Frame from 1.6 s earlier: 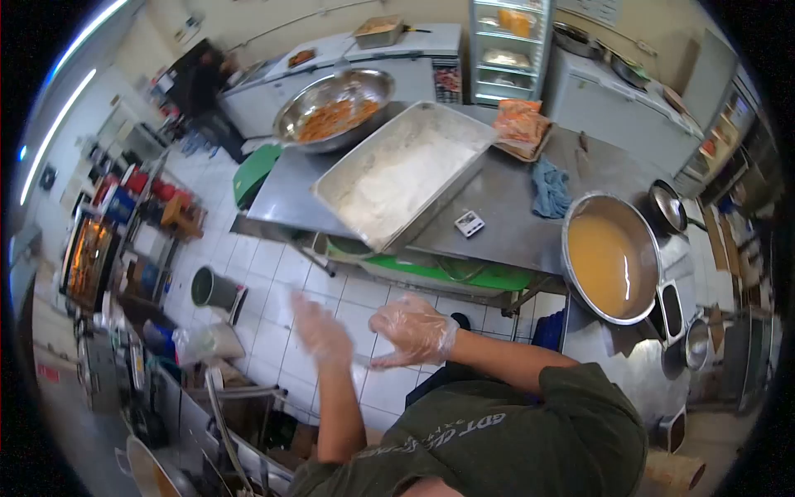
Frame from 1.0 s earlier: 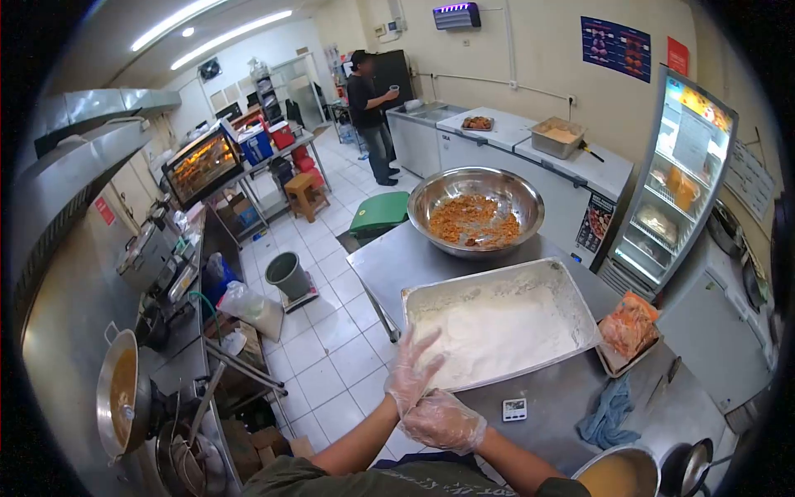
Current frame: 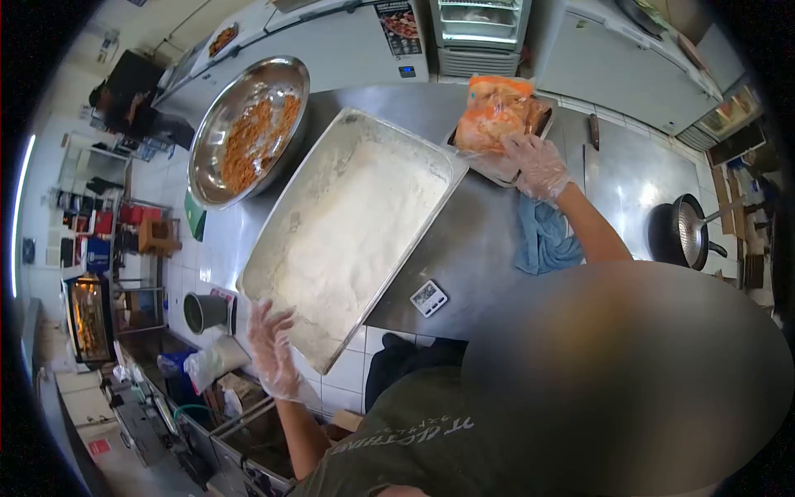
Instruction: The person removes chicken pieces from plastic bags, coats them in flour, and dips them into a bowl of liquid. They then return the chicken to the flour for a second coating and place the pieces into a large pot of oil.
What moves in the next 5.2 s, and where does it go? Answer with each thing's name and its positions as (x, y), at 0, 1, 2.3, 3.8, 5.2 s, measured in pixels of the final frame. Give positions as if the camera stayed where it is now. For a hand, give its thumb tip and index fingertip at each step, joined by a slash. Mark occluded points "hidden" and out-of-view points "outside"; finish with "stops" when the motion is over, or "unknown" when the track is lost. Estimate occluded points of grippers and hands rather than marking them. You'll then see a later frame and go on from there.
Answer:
orange-topped plastic bag of chicken: (496, 116) (507, 157) (516, 259) (476, 239) (486, 246)
left hand: (281, 333)/(254, 303) (499, 176)/(459, 128) (515, 225)/(521, 227) (461, 304)/(472, 274) (439, 283)/(439, 265)
right hand: (520, 166)/(505, 140) (541, 110)/(533, 112) (518, 243)/(526, 242) (495, 283)/(510, 244) (444, 260)/(451, 252)

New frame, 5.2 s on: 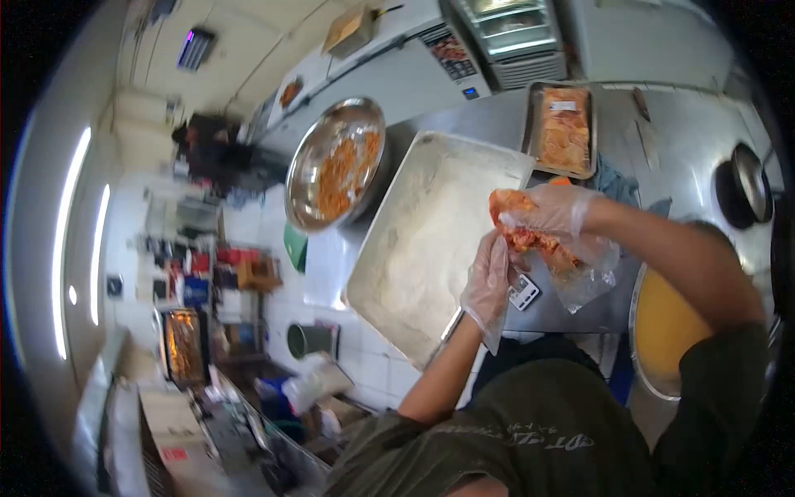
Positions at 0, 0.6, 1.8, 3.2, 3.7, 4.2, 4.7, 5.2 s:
orange-topped plastic bag of chicken: (574, 255) (574, 255) (574, 255) (574, 255) (565, 230) (555, 238) (562, 230) (564, 222)
raw chicken piece: (522, 224) (326, 354) (407, 302) (385, 284) (406, 293) (392, 311) (402, 306) (402, 306)
left hand: (507, 247)/(508, 235) (312, 358)/(301, 326) (398, 274)/(411, 278) (373, 267)/(387, 266) (404, 277)/(402, 279) (433, 294)/(429, 293) (451, 296)/(440, 289) (456, 294)/(446, 289)
right hand: (505, 222)/(517, 221) (349, 370)/(336, 306) (401, 263)/(415, 272) (405, 259)/(395, 270) (586, 238)/(597, 240) (557, 240)/(564, 228) (569, 254)/(571, 234) (579, 243)/(579, 229)

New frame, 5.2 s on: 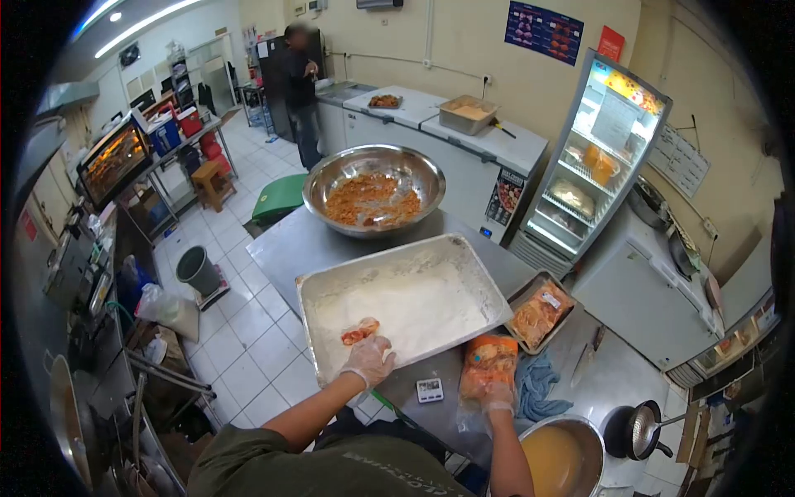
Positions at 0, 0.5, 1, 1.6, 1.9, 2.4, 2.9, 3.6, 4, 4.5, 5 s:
orange-topped plastic bag of chicken: (488, 370) (483, 367) (474, 354) (474, 354) (474, 354) (474, 354) (474, 354) (474, 354) (474, 354) (488, 367) (485, 361)
raw chicken piece: hidden (506, 376) (391, 297) (412, 300) (421, 307) (416, 300) (394, 318) (390, 334) (395, 321) (398, 329) (403, 327)
left hand: (394, 355)/(386, 346) (412, 364)/(411, 342) (389, 301)/(388, 298) (406, 303)/(412, 299) (411, 304)/(419, 301) (403, 297)/(411, 289) (391, 311)/(390, 316) (390, 325)/(384, 327) (390, 314)/(381, 315) (395, 316)/(386, 314) (376, 352)/(376, 341)
right hand: (488, 390)/(495, 382) (503, 375)/(508, 365) (421, 294)/(424, 284) (428, 291)/(422, 301) (443, 296)/(426, 305) (425, 300)/(417, 302) (406, 319)/(403, 295) (406, 333)/(410, 325) (447, 331)/(456, 327) (490, 388)/(495, 385) (471, 375)/(480, 367)

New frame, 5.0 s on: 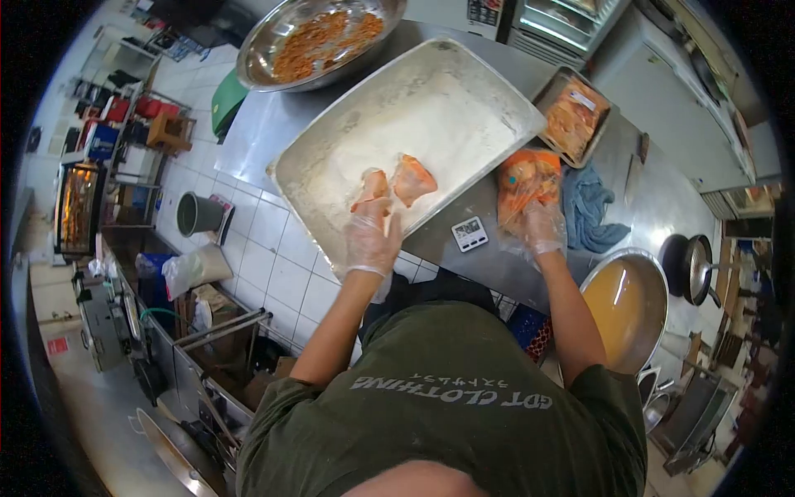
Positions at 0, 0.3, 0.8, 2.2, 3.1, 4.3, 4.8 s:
raw chicken piece: hidden (527, 205) (514, 166) (374, 188) (389, 179) (374, 182) (386, 186)
left hand: (390, 214)/(385, 201) (395, 217)/(381, 203) (442, 203)/(432, 174) (342, 157)/(351, 149) (369, 147)/(367, 139) (368, 168)/(360, 157) (395, 184)/(396, 176)
right hand: (514, 207)/(522, 195) (520, 214)/(529, 213) (499, 178)/(517, 158) (376, 146)/(355, 152) (399, 129)/(382, 149) (549, 205)/(551, 202) (538, 215)/(542, 211)

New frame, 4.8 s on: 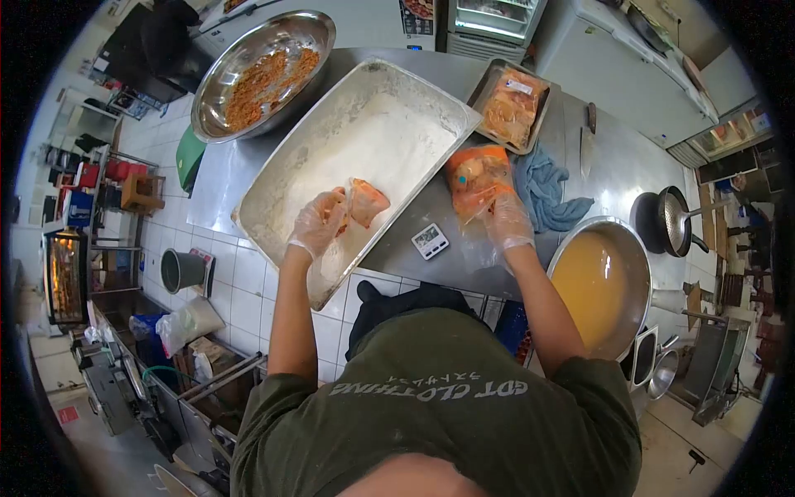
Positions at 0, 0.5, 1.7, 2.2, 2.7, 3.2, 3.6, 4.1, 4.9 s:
raw chicken piece: (337, 211) (325, 206) hidden hidden hidden hidden hidden hidden (298, 205)
raw chicken piece: hidden (516, 222) (329, 195) (347, 191) (342, 173) (334, 175) (346, 190) (346, 192) (334, 203)
left hand: (345, 208)/(345, 200) (322, 222)/(326, 213) (286, 157)/(304, 176) (293, 169)/(318, 179) (333, 165)/(315, 174) (315, 170)/(309, 178) (313, 175)/(321, 184) (312, 186)/(312, 186) (347, 189)/(342, 188)
right hand: (492, 208)/(496, 203) (501, 204)/(504, 188) (292, 171)/(303, 176) (329, 161)/(326, 181) (339, 177)/(342, 186) (343, 177)/(333, 169) (355, 193)/(347, 186) (387, 176)/(384, 174) (466, 210)/(465, 190)

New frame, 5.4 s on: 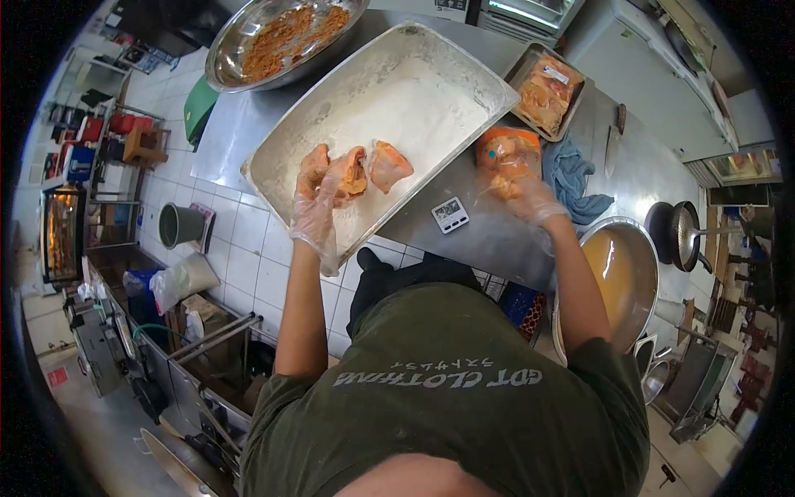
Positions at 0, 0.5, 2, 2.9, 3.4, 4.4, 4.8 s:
raw chicken piece: (506, 185) (430, 145) (395, 137) (302, 181) stops
left hand: (335, 173)/(329, 164) (412, 155)/(402, 137) (378, 143)/(381, 124) (323, 167)/(314, 163) (357, 174)/(345, 159) (357, 150)/(353, 144) (360, 149)/(351, 144)
right hand: (505, 191)/(510, 178) (443, 155)/(443, 137) (405, 119)/(388, 120) (511, 192)/(513, 179) (507, 177)/(513, 175) (380, 143)/(385, 127) (371, 129)/(379, 135)

